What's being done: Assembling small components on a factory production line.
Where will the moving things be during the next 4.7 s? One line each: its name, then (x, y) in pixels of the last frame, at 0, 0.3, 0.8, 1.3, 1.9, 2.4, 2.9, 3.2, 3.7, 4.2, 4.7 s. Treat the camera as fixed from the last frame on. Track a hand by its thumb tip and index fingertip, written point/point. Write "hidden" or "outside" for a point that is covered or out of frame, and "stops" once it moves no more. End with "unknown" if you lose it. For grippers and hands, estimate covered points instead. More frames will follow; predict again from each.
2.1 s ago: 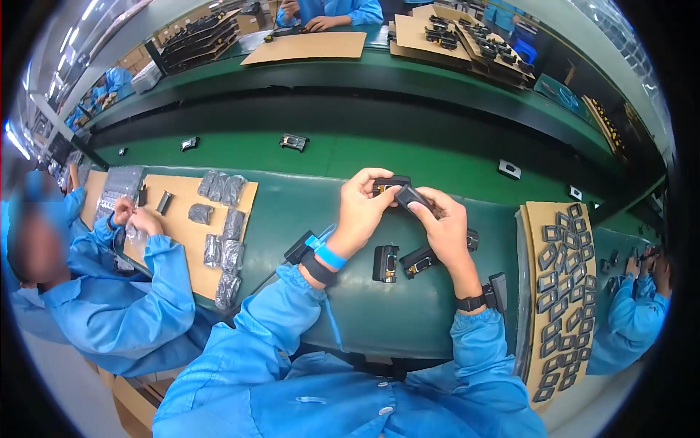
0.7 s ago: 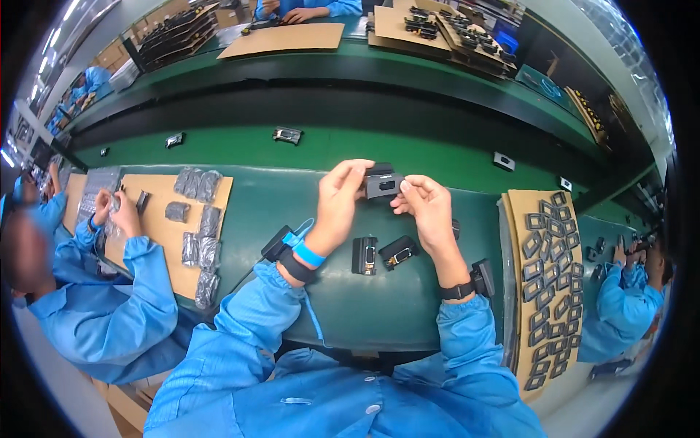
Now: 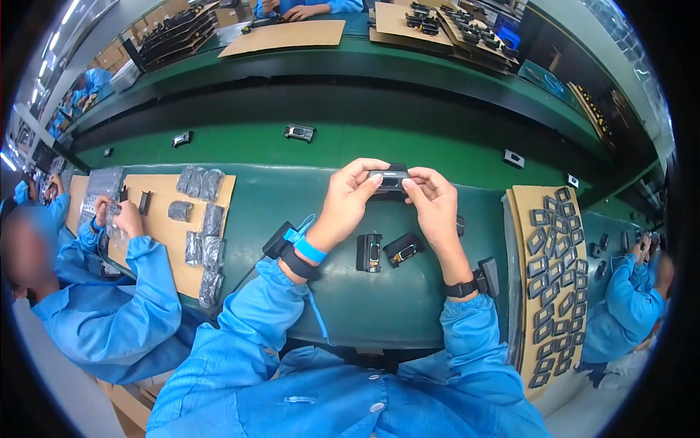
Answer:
black device body: (390, 181) (406, 181) (451, 147) (505, 164) stops
gray cover plate: (389, 178) (407, 182) (451, 145) (505, 162) stops
black device body: (299, 132) (299, 132) (299, 132) (322, 133) (414, 207) (411, 216) (406, 191) (395, 189) (397, 184) stops
left hand: (382, 178)/(389, 166) (384, 180)/(390, 170) (371, 170)/(369, 158) (336, 150)/(310, 136) (377, 186)/(374, 166) (393, 213)/(399, 192) (397, 210)/(401, 187) (375, 183)/(394, 175) (395, 189)/(396, 171) (395, 190)/(396, 175) (402, 191)/(396, 172)
right hand: (406, 180)/(408, 172) (406, 186)/(408, 165) (463, 151)/(465, 140) (337, 142)/(337, 122) (417, 182)/(418, 166) (423, 203)/(418, 191) (431, 190)/(429, 182) (419, 194)/(418, 187) (416, 188)/(415, 172) (411, 192)/(412, 174) (423, 193)/(422, 177)

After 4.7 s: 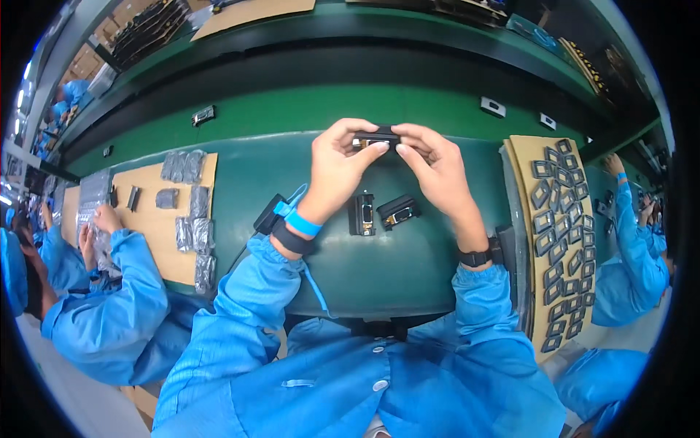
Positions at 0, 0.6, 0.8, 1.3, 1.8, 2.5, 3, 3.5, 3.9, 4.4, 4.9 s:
black device body: (376, 140) (369, 143) (368, 143) (367, 123) (375, 131) (399, 132) (470, 119) stops
gray cover plate: hidden (529, 194) (512, 173) (371, 133) (378, 139) (398, 127) (470, 116) stops
black device body: (439, 181) (439, 181) (439, 181) (439, 181) (439, 181) (439, 181) (433, 179) (372, 143) (383, 148) (382, 152) (369, 144)
left hand: (382, 148)/(374, 129) (376, 146)/(369, 130) (378, 143)/(370, 127) (355, 128)/(364, 121) (366, 137)/(371, 125) (369, 140)/(373, 126) (379, 151)/(380, 139) (376, 146)/(373, 120) (380, 149)/(381, 132) (376, 155)/(372, 137) (374, 144)/(368, 126)
right hand: (405, 148)/(403, 131) (522, 204)/(532, 193) (511, 181)/(516, 172) (392, 131)/(387, 125) (399, 137)/(393, 135) (418, 127)/(415, 112) (434, 190)/(436, 159) (395, 155)/(391, 129) (398, 151)/(396, 135) (423, 160)/(422, 144) (512, 168)/(516, 161)

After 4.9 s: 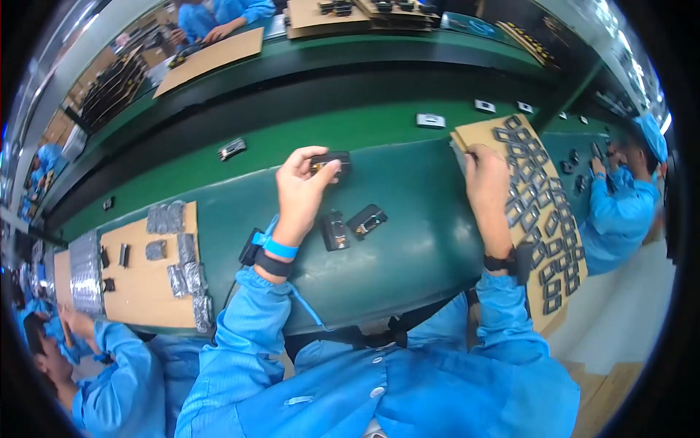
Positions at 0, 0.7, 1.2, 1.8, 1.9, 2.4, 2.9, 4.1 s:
black device body: (330, 165) (333, 152) (340, 163) (369, 122) (358, 124) (378, 120) stops
gray cover plate: (471, 157) (345, 162) (343, 163) (371, 120) (360, 122) (378, 118) stops
black device body: (232, 149) (232, 149) (232, 149) (232, 149) (232, 149) (259, 138) (331, 161) (340, 169)
left hand: (336, 165)/(328, 150) (317, 154)/(323, 148) (328, 162)/(330, 149) (312, 154)/(307, 144) (308, 156)/(304, 146) (288, 153)/(268, 145) (338, 166)/(336, 154) (340, 168)/(332, 157)
right hand: (469, 157)/(471, 149) (353, 151)/(349, 145) (352, 161)/(352, 146) (369, 120)/(366, 111) (354, 120)/(350, 109) (297, 142)/(287, 124) (361, 164)/(353, 148) (496, 209)/(502, 197)

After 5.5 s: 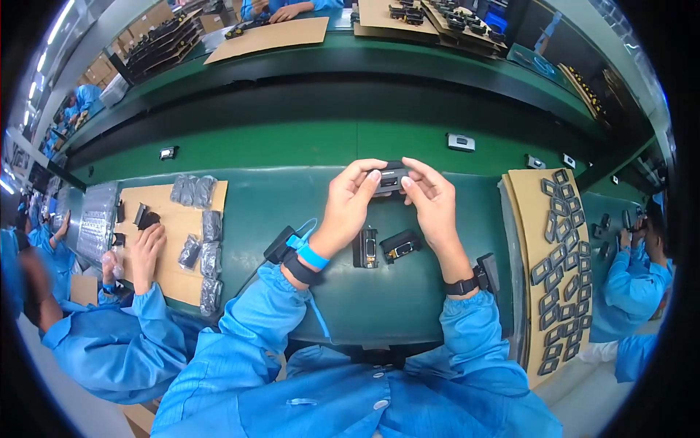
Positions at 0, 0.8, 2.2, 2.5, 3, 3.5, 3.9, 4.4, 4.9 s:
black device body: (390, 178) (392, 156) (450, 147) stops
gray cover plate: (390, 180) (391, 153) (450, 145) stops
black device body: (400, 245) (400, 245) (392, 184) (392, 185) (387, 184) (391, 189) (384, 181) (386, 168) (393, 182)
gray cover plate: hidden hidden hidden hidden hidden (542, 272) (521, 248) (393, 175) (393, 179)
left hand: (377, 173)/(385, 166) (373, 169)/(371, 156) (385, 181)/(387, 168) (388, 182)/(389, 170) (393, 187)/(386, 172) (393, 188)/(386, 173) (385, 178)/(380, 165) (374, 171)/(381, 164) (382, 178)/(388, 169)
right hand: (404, 180)/(403, 163) (415, 153)/(413, 143) (397, 195)/(402, 167) (408, 188)/(406, 168) (398, 185)/(400, 171) (527, 270)/(542, 260) (526, 258)/(530, 250) (411, 172)/(403, 169) (407, 181)/(407, 169)

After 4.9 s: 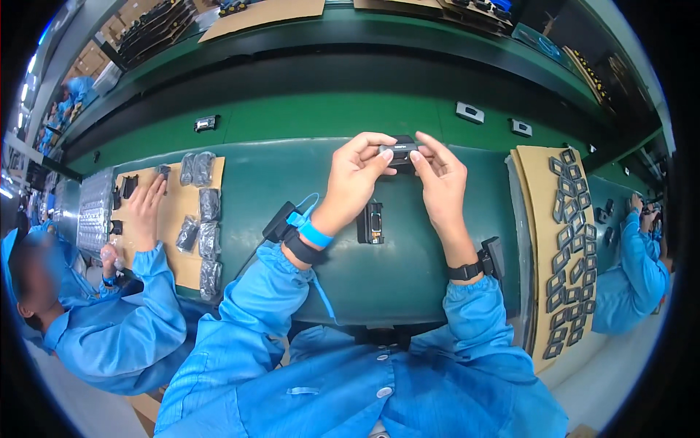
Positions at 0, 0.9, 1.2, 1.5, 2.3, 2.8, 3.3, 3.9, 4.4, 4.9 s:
black device body: (399, 153) (419, 111) (414, 114) (416, 114) (431, 114) (425, 112) (388, 137) (378, 129) (384, 130) (388, 127)
gray cover plate: (399, 151) (419, 109) (414, 110) (414, 110) (431, 111) (425, 109) (387, 133) (377, 129) (390, 133) (393, 133)
left hand: (388, 150)/(393, 140) (375, 139)/(366, 121) (371, 143)/(369, 130) (370, 144)/(370, 132) (373, 146)/(373, 135) (374, 143)/(370, 131) (380, 144)/(372, 126) (367, 139)/(360, 121) (381, 152)/(376, 127) (382, 152)/(381, 129)
right hand: (413, 153)/(413, 140) (426, 108)/(425, 98) (426, 108)/(425, 100) (419, 108)/(422, 97) (426, 114)/(435, 96) (409, 120)/(433, 99) (374, 155)/(382, 113) (389, 141)/(392, 124) (391, 138)/(391, 132) (395, 135)/(394, 134)

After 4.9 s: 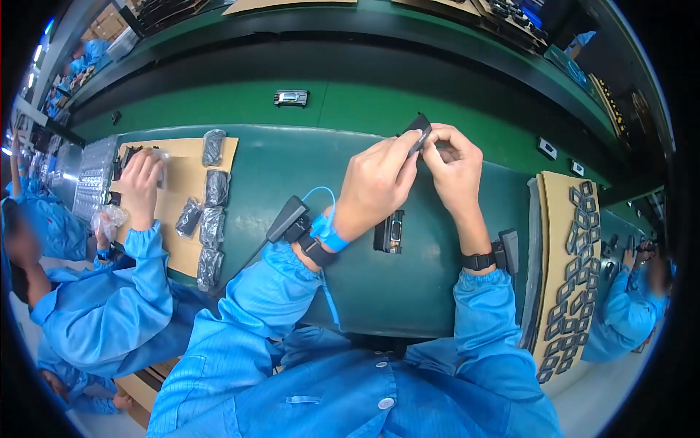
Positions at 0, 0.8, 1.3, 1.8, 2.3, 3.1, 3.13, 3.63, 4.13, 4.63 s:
black device body: (417, 130) (408, 136) (460, 116) (474, 123) stops
gray cover plate: (421, 138) (407, 136) (461, 113) (474, 121) stops
black device body: (291, 97) (291, 97) (291, 97) (291, 97) (380, 125) (474, 173) (478, 174) (496, 201) (458, 192) (477, 176)
gray cover plate: hidden hidden hidden hidden hidden (579, 243) (579, 243) (579, 243) (564, 242) (441, 164)
left hand: (412, 158)/(417, 134) (398, 132)/(401, 119) (402, 140)/(397, 119) (382, 128)/(382, 115) (374, 120)/(355, 103) (412, 156)/(413, 146) (413, 157)/(414, 146) (406, 158)/(403, 144) (391, 142)/(387, 131) (403, 135)/(410, 136)
right hand: (427, 142)/(426, 140) (425, 142)/(425, 121) (470, 115)/(472, 106) (367, 115)/(367, 91) (404, 137)/(408, 113) (425, 161)/(424, 144) (425, 161)/(424, 143) (461, 192)/(460, 180) (533, 253)/(550, 240) (452, 163)/(451, 147)

